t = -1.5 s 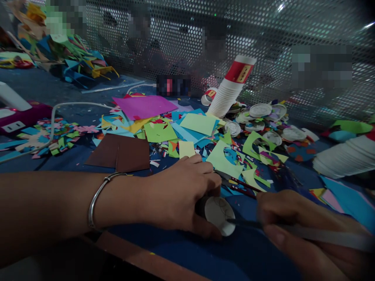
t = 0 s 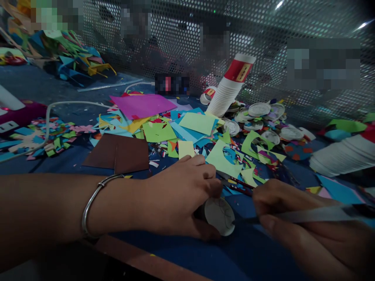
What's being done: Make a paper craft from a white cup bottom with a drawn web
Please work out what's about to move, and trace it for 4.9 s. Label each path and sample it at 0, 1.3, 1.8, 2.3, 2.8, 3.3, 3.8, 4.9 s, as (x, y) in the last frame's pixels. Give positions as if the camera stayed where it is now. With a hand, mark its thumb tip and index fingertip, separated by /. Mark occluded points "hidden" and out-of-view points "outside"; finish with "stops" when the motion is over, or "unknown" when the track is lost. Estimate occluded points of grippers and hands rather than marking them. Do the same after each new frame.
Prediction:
clear pen with black ends: (305, 215) (290, 214) (287, 214) (288, 219) (283, 223) (281, 220) (285, 214) (280, 218)
left hand: (220, 239)/(215, 205) (221, 243)/(213, 203) (221, 243)/(213, 204) (221, 235)/(212, 207) (221, 233)/(211, 205) (217, 232)/(212, 205) (219, 235)/(215, 206) (215, 237)/(214, 205)
right hand: (261, 206)/(263, 224) (258, 213)/(260, 229) (254, 213)/(258, 229) (250, 209)/(252, 223) (247, 216)/(249, 231) (250, 217)/(251, 233) (249, 206)/(249, 219) (245, 211)/(246, 224)

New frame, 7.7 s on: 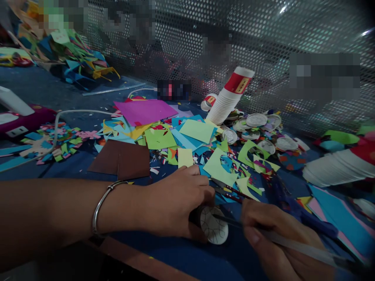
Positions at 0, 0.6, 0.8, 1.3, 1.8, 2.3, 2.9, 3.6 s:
clear pen with black ends: (284, 242) (283, 240) (279, 235) (286, 238) (280, 235) (289, 237) (286, 241) (294, 254)
right hand: (247, 222)/(246, 229) (244, 222)/(242, 229) (244, 221)/(243, 230) (247, 224)/(247, 231) (247, 223)/(245, 232) (254, 222)/(252, 231) (248, 226)/(249, 236) (256, 234)/(251, 242)

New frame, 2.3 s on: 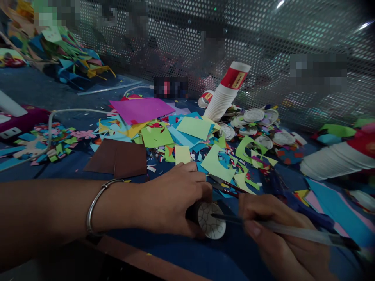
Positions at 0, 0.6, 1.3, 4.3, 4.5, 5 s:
clear pen with black ends: (284, 229) (281, 233) (290, 245) (281, 238) (262, 212) (250, 203)
right hand: (250, 216)/(249, 225) (245, 220)/(246, 229) (253, 228)/(248, 235) (243, 224)/(243, 231) (239, 211)/(245, 227) (226, 200)/(225, 215)

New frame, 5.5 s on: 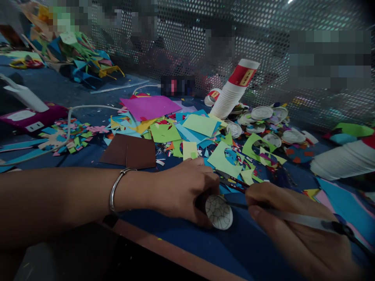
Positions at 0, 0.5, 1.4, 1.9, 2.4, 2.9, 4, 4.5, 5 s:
clear pen with black ends: (290, 218) (260, 201) (281, 212) (279, 222) (279, 220) (280, 218) (290, 206) (286, 207) (282, 210)
right hand: (251, 204)/(249, 211) (239, 202)/(241, 216) (245, 198)/(244, 206) (241, 210)/(237, 218) unknown

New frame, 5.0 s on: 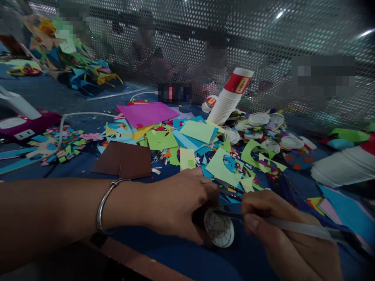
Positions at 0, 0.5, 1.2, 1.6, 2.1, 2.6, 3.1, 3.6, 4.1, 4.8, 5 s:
white cup bottom with drawn web: (219, 227) (219, 227) (219, 226) (220, 227) (219, 227) (219, 228) (220, 221) (223, 192) (226, 189) (226, 161) (226, 164)
clear pen with black ends: (287, 226) (284, 228) (293, 234) (301, 243) (301, 242) (299, 243) (312, 235) (277, 201) (273, 199) (277, 198) (274, 201)
left hand: (211, 245)/(214, 218) (210, 247)/(213, 216) (211, 248)/(215, 218) (212, 247)/(214, 216) (213, 249)/(217, 217) (214, 247)/(215, 218) (213, 239)/(216, 207) (215, 205)/(228, 179) (227, 214)/(226, 164) (227, 165)/(209, 159) (230, 172)/(210, 162)
right hand: (249, 209)/(247, 221) (246, 211)/(246, 221) (258, 216)/(251, 224) (263, 223)/(257, 228) (264, 221)/(260, 231) (260, 221)/(254, 231) (271, 216)/(264, 220) (248, 183)/(243, 177) (243, 181)/(241, 178) (243, 181)/(246, 174) (238, 181)/(242, 175)

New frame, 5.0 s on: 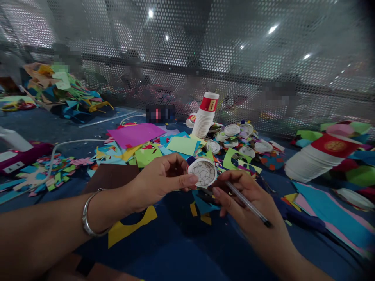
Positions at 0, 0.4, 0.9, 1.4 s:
white cup bottom with drawn web: (202, 173) (204, 176) (205, 180) (202, 179)
left hand: (202, 178)/(188, 173) (204, 182)/(191, 177) (204, 187)/(190, 179) (201, 186)/(189, 177)

